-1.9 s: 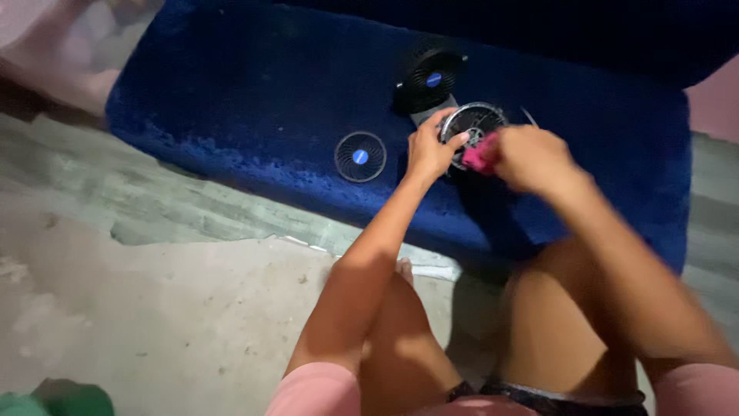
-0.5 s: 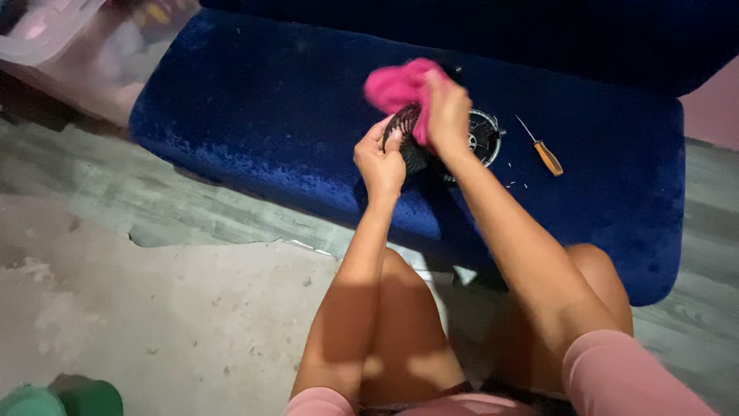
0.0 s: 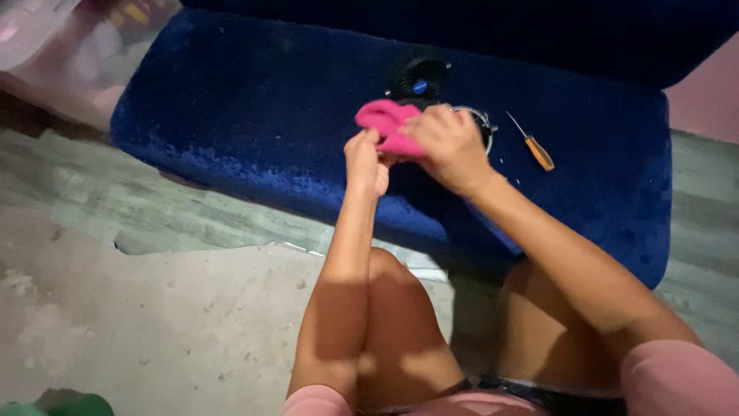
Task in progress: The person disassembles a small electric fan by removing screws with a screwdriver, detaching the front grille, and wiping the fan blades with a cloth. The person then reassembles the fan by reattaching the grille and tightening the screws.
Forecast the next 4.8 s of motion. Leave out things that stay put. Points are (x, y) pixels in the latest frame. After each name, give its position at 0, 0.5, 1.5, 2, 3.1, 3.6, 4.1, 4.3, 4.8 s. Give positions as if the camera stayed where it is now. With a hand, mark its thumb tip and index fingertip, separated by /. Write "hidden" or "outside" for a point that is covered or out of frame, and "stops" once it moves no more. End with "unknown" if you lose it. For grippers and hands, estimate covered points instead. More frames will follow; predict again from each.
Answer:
pink cloth: (390, 125) (489, 76) (573, 137) stops
round black front fan grille: (398, 144) (454, 124) (460, 111) (455, 129) stops
black twin-head electric fan: (439, 102) (439, 102) (439, 102) (409, 98) (409, 95) (409, 94) (413, 93) (411, 92) (403, 86)
left hand: (375, 128)/(383, 119) (437, 131)/(437, 121) (429, 95)/(437, 97) (425, 120)/(434, 128) (430, 124)/(437, 126) (434, 124)/(441, 125) (437, 127)/(442, 130) (436, 126)/(439, 131) (447, 137)/(434, 128)
right hand: (408, 150)/(403, 126) (516, 59)/(517, 78) (459, 158)/(460, 76) (463, 172)/(454, 102) (461, 172)/(455, 107) (468, 173)/(454, 105) (473, 174)/(458, 106) (453, 169)/(460, 100) (449, 173)/(464, 80)

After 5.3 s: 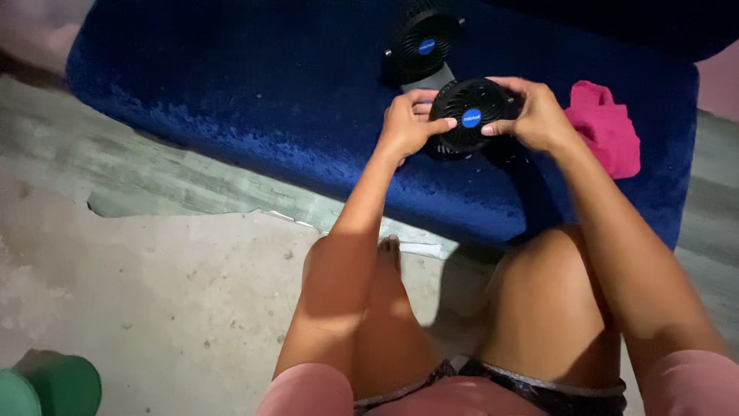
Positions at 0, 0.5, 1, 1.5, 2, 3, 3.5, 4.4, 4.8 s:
round black front fan grille: (471, 118) (474, 92) hidden hidden hidden hidden hidden hidden hidden
black twin-head electric fan: (443, 84) (447, 82) (442, 87) (432, 69) (414, 62) (442, 64) (440, 69) (443, 75) (443, 75)
tiny silver screw: hidden hidden hidden hidden hidden hidden (500, 121) (487, 135) (488, 132)
left hand: (450, 124)/(439, 96) (456, 127)/(447, 90) (431, 132)/(425, 134) (445, 97)/(447, 99) (424, 88)/(430, 91) (463, 94)/(468, 99) (465, 95)/(473, 104) (479, 140)/(484, 145) (482, 135)/(485, 139)
right hand: (484, 135)/(485, 85) (478, 122)/(478, 64) (477, 116)/(488, 113) (481, 135)/(471, 102) (514, 114)/(511, 98) (523, 129)/(520, 129) (504, 120)/(506, 116) (494, 131)/(495, 127) (493, 134)/(495, 128)

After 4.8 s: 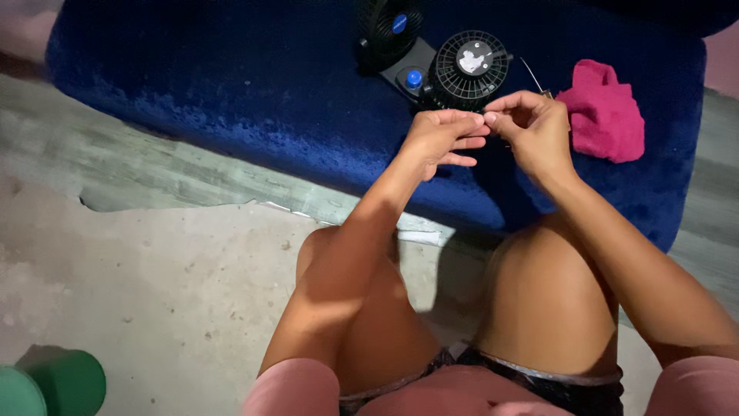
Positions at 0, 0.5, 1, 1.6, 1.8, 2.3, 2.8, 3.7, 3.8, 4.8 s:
black twin-head electric fan: (434, 58) (434, 58) (442, 45) (444, 45) (442, 46) (441, 46) (440, 49) (439, 50) (439, 50) (446, 50)
orange-handled screwdriver: (545, 94) (545, 94) (545, 94) (545, 94) (545, 94) (545, 94) (545, 94) (588, 24) (595, 17) (556, 44)
tiny silver screw: (484, 116) (498, 107) (499, 92) hidden hidden hidden hidden hidden hidden hidden
left hand: (477, 119)/(481, 123) (473, 100)/(465, 118) (480, 63)/(483, 80) (482, 57)/(483, 82) (480, 57)/(482, 82) (477, 63)/(479, 84) (475, 64)/(481, 88) (480, 69)/(476, 87) (482, 69)/(477, 87) (487, 70)/(481, 87)
right hand: (489, 117)/(491, 111) (504, 103)/(509, 106) (507, 89)/(514, 91) (506, 88)/(510, 88) (500, 88)/(505, 93) (509, 102)/(500, 93) (510, 103)/(503, 84) (631, 46)/(640, 39) (645, 32)/(657, 23) (574, 45)/(588, 18)

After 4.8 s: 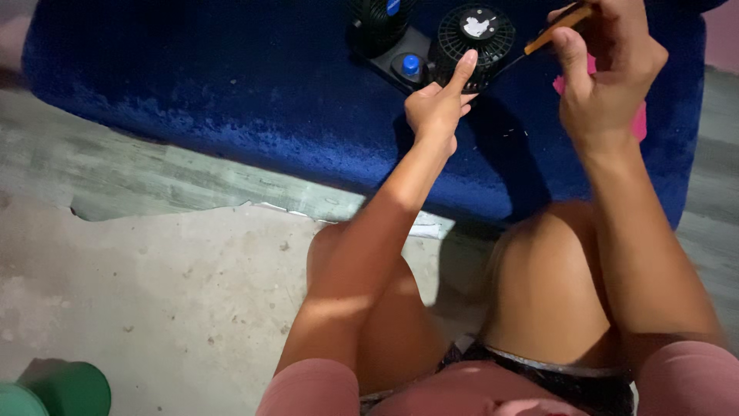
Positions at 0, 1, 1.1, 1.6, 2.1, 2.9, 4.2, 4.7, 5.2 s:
orange-handled screwdriver: (540, 40) (523, 35) (527, 40) (533, 37) (521, 41) (513, 37) (528, 39) (510, 46) (511, 53)
left hand: (474, 60)/(470, 78) (475, 58)/(469, 80) (476, 60)/(470, 82) (473, 60)/(466, 86) (471, 61)/(467, 83) (473, 59)/(469, 78) (471, 60)/(466, 84) (466, 62)/(463, 77) (466, 66)/(455, 99)
right hand: (562, 32)/(576, 2) (516, 54)/(532, 24) (511, 54)/(535, 30) (528, 63)/(550, 4) (523, 59)/(527, 21) (524, 50)/(520, 11) (524, 57)/(556, 23) (512, 62)/(520, 23) (504, 64)/(513, 35)

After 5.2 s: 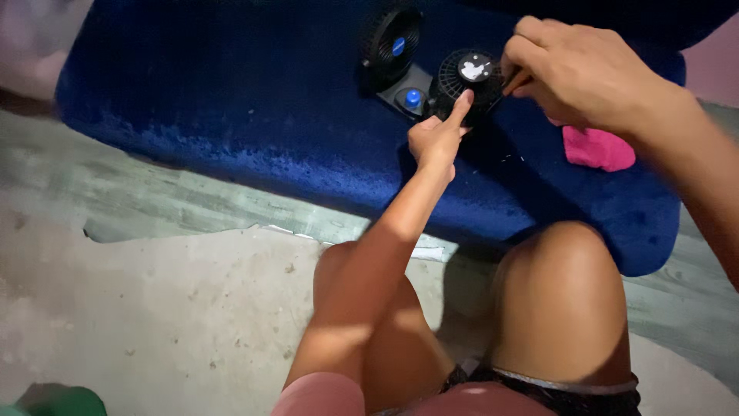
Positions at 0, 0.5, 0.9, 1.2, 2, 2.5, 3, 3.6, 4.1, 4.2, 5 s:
right hand: (505, 94)/(513, 68) (510, 104)/(532, 76) (504, 105)/(525, 80) (504, 105)/(514, 80) (512, 99)/(513, 67) (518, 105)/(523, 62) (496, 101)/(519, 62) (504, 107)/(513, 70) (491, 105)/(526, 77) (496, 112)/(512, 64) (500, 108)/(522, 81)

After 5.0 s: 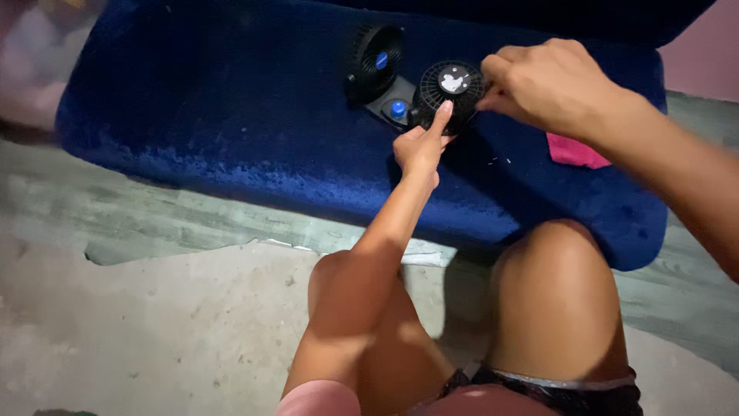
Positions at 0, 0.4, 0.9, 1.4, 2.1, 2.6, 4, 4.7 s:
orange-handled screwdriver: (487, 96) (481, 95) (476, 97) (497, 106) (545, 104) (508, 117) stops
tiny silver screw: hidden hidden hidden hidden (490, 162) (490, 162) (460, 98) (486, 93)
left hand: (449, 106)/(448, 126) (448, 104)/(442, 133) (447, 107)/(445, 126) (446, 109)/(444, 126) (484, 144)/(470, 143) (465, 147)/(454, 146) (452, 101)/(460, 103) (428, 86)/(417, 80)
right hand: (482, 110)/(501, 84) (488, 99)/(488, 78) (473, 111)/(489, 83) (492, 95)/(531, 92) (567, 101)/(557, 120) (518, 155)/(523, 149) (465, 98)/(467, 94) (490, 90)/(492, 92)

